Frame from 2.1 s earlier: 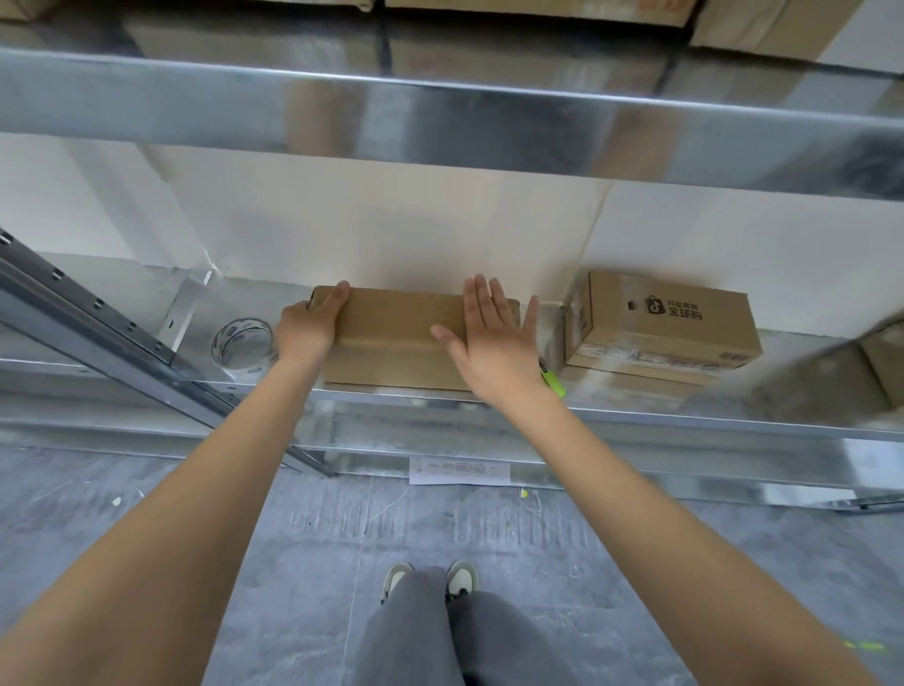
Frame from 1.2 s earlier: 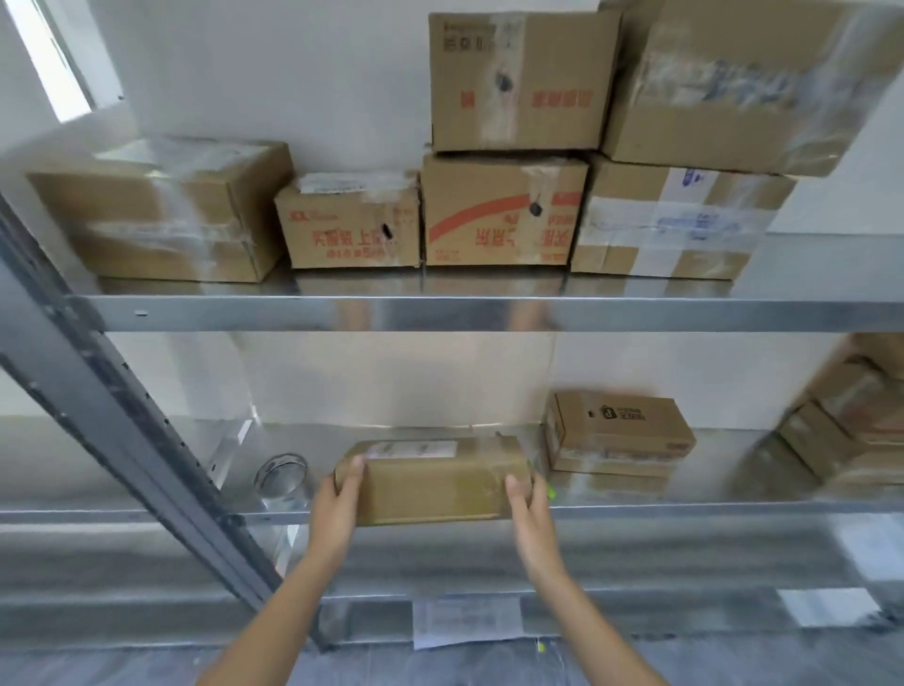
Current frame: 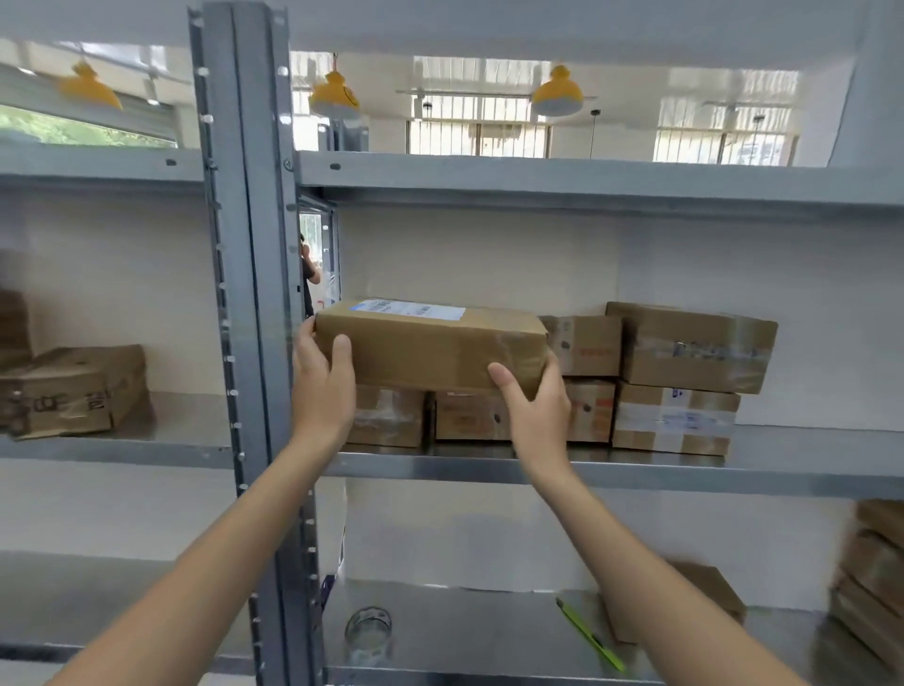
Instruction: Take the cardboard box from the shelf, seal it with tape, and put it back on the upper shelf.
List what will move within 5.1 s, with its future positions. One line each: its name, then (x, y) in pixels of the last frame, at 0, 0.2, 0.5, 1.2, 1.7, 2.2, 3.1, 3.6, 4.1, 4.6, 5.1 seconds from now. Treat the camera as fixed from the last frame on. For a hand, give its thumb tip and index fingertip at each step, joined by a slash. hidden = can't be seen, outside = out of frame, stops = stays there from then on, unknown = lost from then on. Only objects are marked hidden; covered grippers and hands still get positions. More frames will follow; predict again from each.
long plain cardboard box with white label: (431, 347) (416, 354) (402, 349) (390, 345) (390, 345) (390, 345) (390, 345) hidden hidden hidden hidden
small cardboard box with black logo: (685, 597) (685, 597) (685, 597) (685, 597) (685, 597) (678, 581) (572, 553) (480, 596) (479, 601) (488, 592) (488, 592)
roll of clear tape: (369, 631) (369, 631) (369, 631) (369, 631) (369, 631) (369, 631) (369, 631) (369, 631) (367, 626) (414, 573) (441, 582)
left hand: (336, 336)/(312, 314) (344, 361)/(312, 317) (364, 397)/(361, 346) (410, 458)/(413, 435) (541, 666)/outside (608, 553)/(597, 566) (498, 537)/(514, 544) (431, 581)/(429, 589) (381, 654)/(380, 627) (420, 566)/(421, 571) (448, 571)/(450, 579)
right hand: (493, 362)/(534, 341) (466, 357)/(512, 343) (445, 354)/(489, 345) (492, 431)/(514, 413) (740, 674)/outside (740, 573)/(738, 584) (621, 537)/(620, 552) (519, 585)/(529, 605) (518, 585)/(539, 593) (472, 559)/(480, 540) (442, 562)/(439, 566)

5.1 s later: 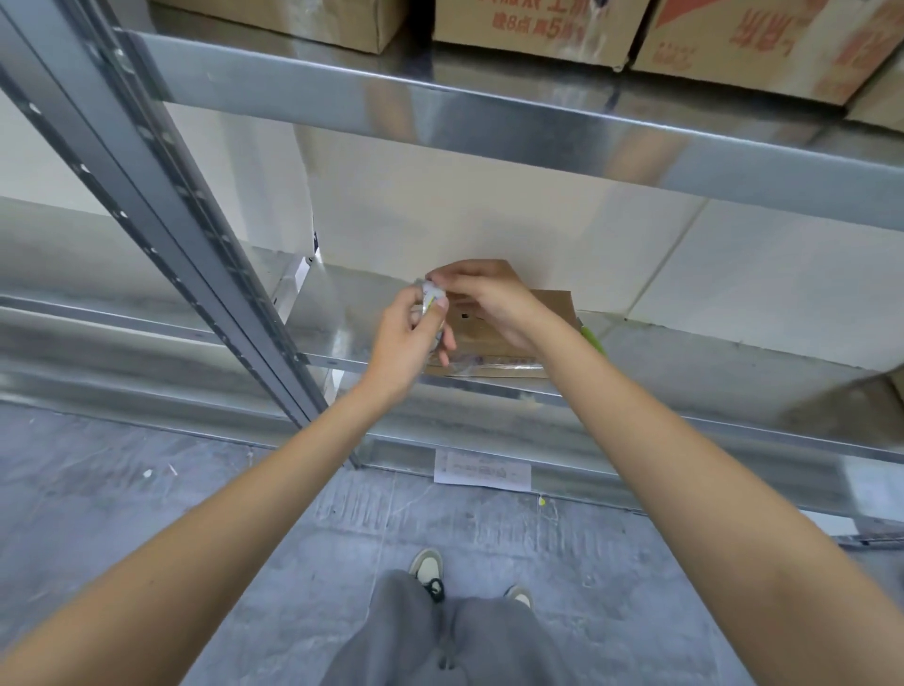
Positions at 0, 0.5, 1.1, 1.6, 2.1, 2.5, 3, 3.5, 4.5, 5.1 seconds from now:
small cardboard box with black logo: (501, 330) (501, 330) (501, 330) (501, 330) (501, 330) (501, 330) (496, 336) (491, 340) (499, 344) (465, 356)
roll of clear tape: (429, 311) (463, 373) (466, 381) (467, 371) (463, 370) (465, 373) (432, 365) (419, 355) (416, 343) (420, 295)
left hand: (442, 298)/(444, 310) (471, 349)/(478, 372) (470, 374)/(480, 393) (467, 370)/(483, 383) (460, 362)/(480, 383) (471, 358)/(443, 313) (448, 344)/(444, 304) (430, 343)/(446, 299) (437, 360)/(403, 321) (392, 296)/(405, 287)
right hand: (436, 283)/(432, 285) (477, 287)/(476, 299) (486, 281)/(483, 285) (473, 256)/(467, 258) (463, 272)/(460, 278) (477, 296)/(471, 299) (488, 284)/(493, 320) (455, 348)/(481, 284) (456, 346)/(482, 282) (467, 335)/(492, 312)

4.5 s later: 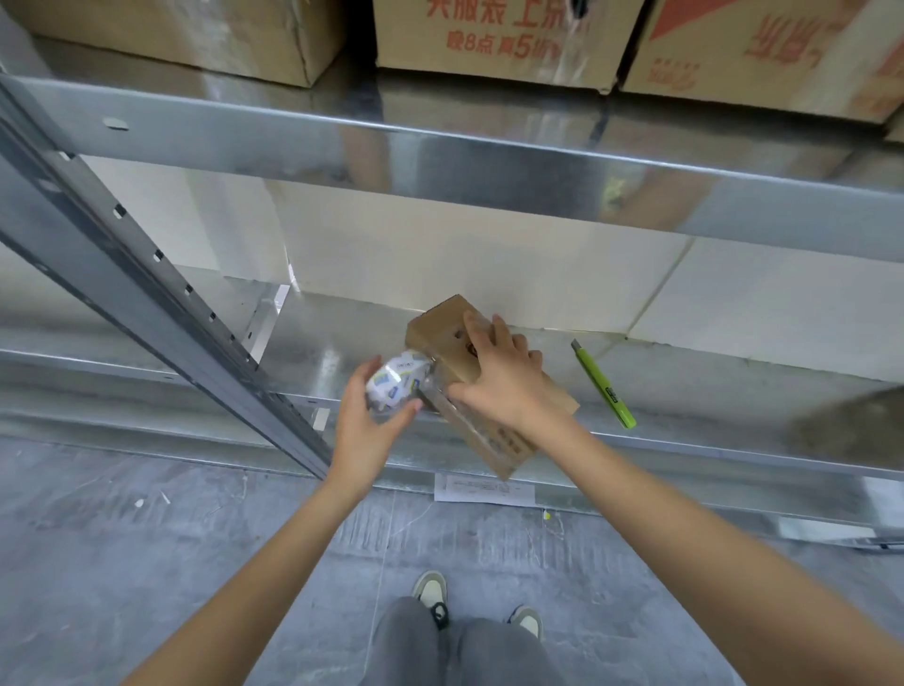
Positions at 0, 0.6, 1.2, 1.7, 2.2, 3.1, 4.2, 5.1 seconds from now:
small cardboard box with black logo: (489, 385) (450, 401) (464, 408) (461, 407) (469, 395) (463, 417) (473, 405) (463, 408)
roll of clear tape: (398, 383) (401, 331) (403, 341) (376, 355) (374, 367) (478, 340) (407, 348) (483, 330)
left hand: (421, 402)/(383, 359) (369, 335)/(384, 323) (363, 346)/(375, 324) (332, 364)/(348, 339) (340, 370)/(351, 352) (453, 339)/(460, 326) (373, 346)/(384, 337) (450, 329)/(462, 320)
right hand: (443, 385)/(469, 311) (452, 377)/(482, 343) (463, 370)/(514, 329) (414, 403)/(484, 332) (405, 393)/(421, 339) (463, 380)/(498, 340) (410, 379)/(488, 324) (468, 361)/(508, 320)

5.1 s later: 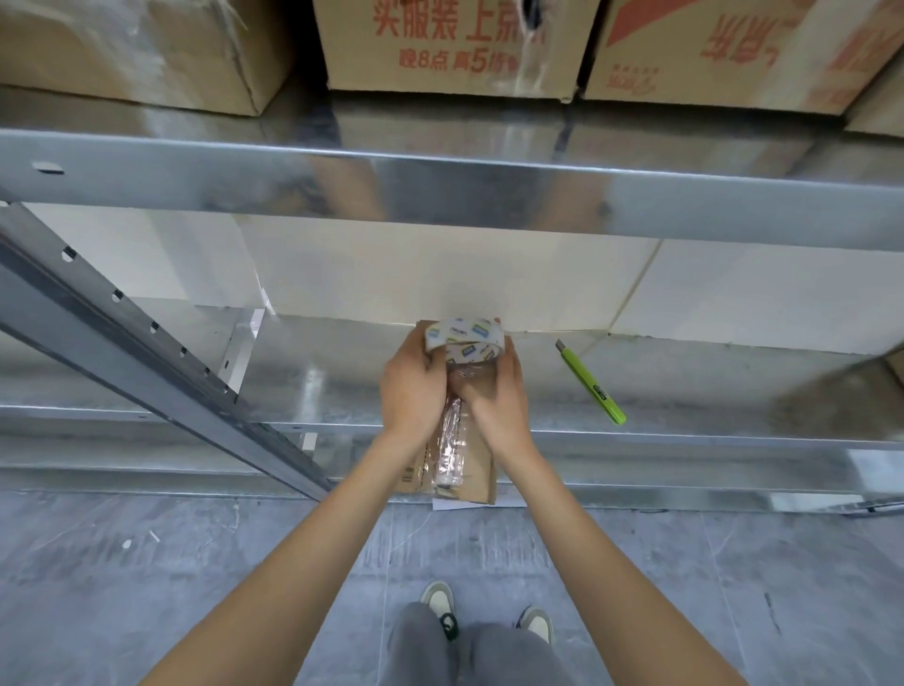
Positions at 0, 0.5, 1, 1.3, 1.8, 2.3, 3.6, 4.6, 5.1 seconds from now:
small cardboard box with black logo: (452, 421) (462, 415) (461, 413) (459, 414) (457, 413) (446, 408) (461, 409) stops
roll of clear tape: (465, 341) (415, 336) (387, 345) (377, 362) (377, 364) (464, 325) (428, 334) (407, 335) (407, 335)
left hand: (432, 342)/(443, 333) (376, 341)/(388, 325) (339, 353)/(356, 334) (337, 370)/(351, 348) (351, 366)/(349, 333) (434, 333)/(437, 329) (479, 325)/(451, 332) (447, 340)/(433, 348) unknown
right hand: (453, 374)/(490, 328) (465, 371)/(499, 336) (467, 370)/(490, 331) (468, 369)/(490, 332) (409, 400)/(418, 336) (448, 374)/(465, 339) (444, 375)/(492, 331) (446, 375)/(493, 333) (571, 375)/(598, 356)

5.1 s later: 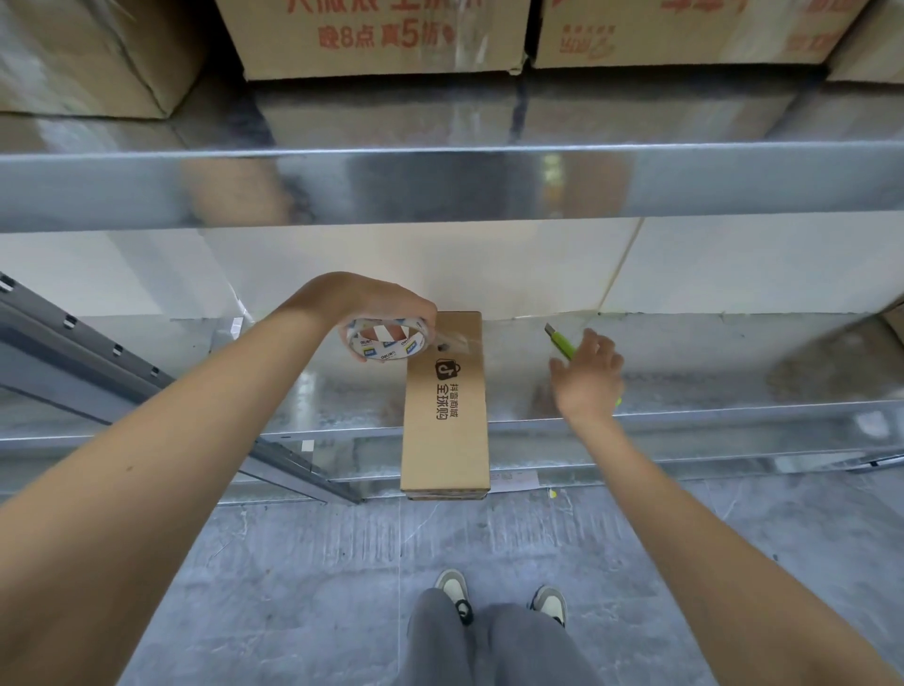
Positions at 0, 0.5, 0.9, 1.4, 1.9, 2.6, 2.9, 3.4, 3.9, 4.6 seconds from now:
small cardboard box with black logo: (445, 403) (445, 403) (445, 403) (445, 403) (445, 403) (457, 399) (461, 393) (472, 401) stops
roll of clear tape: (386, 335) (385, 336) (386, 334) (385, 334) (383, 340) (355, 381) (341, 376) (390, 344) (419, 361) (441, 359)
green utility knife: (579, 361) (552, 345) (482, 350) (470, 358) (554, 374) (551, 383) stops
right hand: (561, 360)/(587, 338) (558, 349)/(544, 345) (483, 344)/(469, 332) (476, 355)/(459, 351) (574, 401)/(564, 370) (412, 405)/(470, 335) (418, 407)/(443, 330) (443, 321)/(454, 299) (456, 310)/(445, 313) (473, 339)/(469, 348)

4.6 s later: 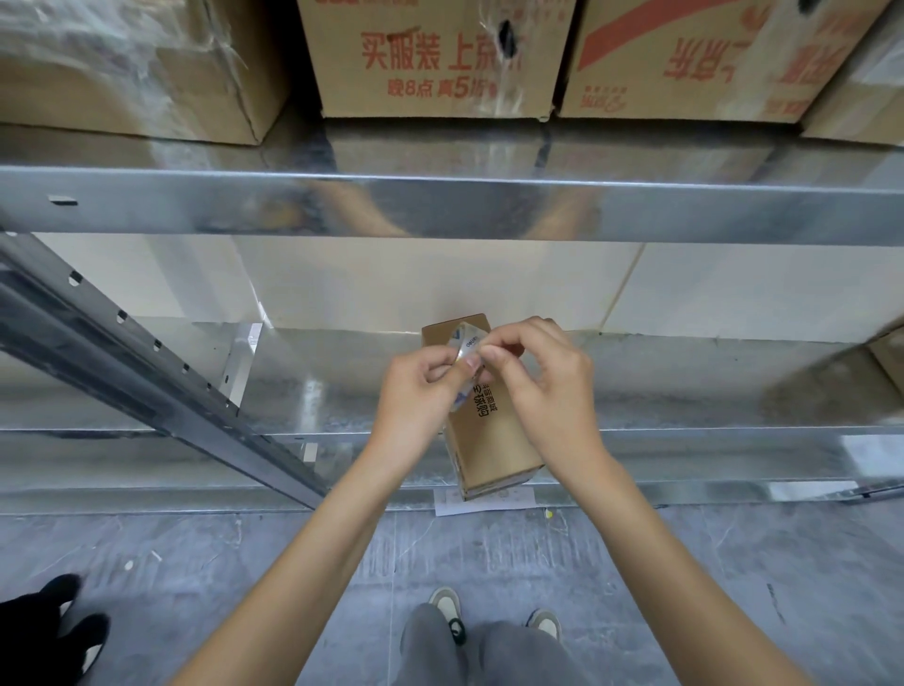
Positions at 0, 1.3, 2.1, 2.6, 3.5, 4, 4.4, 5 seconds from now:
small cardboard box with black logo: (482, 407) (462, 380) (473, 375) (480, 386) (472, 389) (475, 386) (478, 384) (486, 386)
roll of clear tape: (463, 362) (291, 376) stops
left hand: (473, 354)/(484, 369) (321, 392)/(311, 382) (396, 360)/(404, 344) (406, 344)/(403, 337) (397, 348)/(409, 359) (405, 356)/(409, 347) (407, 359)/(408, 343) (399, 340)/(402, 335)
right hand: (491, 346)/(486, 354) (455, 414)/(449, 336) (422, 467)/(413, 380) (491, 342)/(521, 360) (450, 447)/(463, 380) (515, 346)/(546, 359) (432, 402)/(432, 355) (528, 369)/(552, 339)

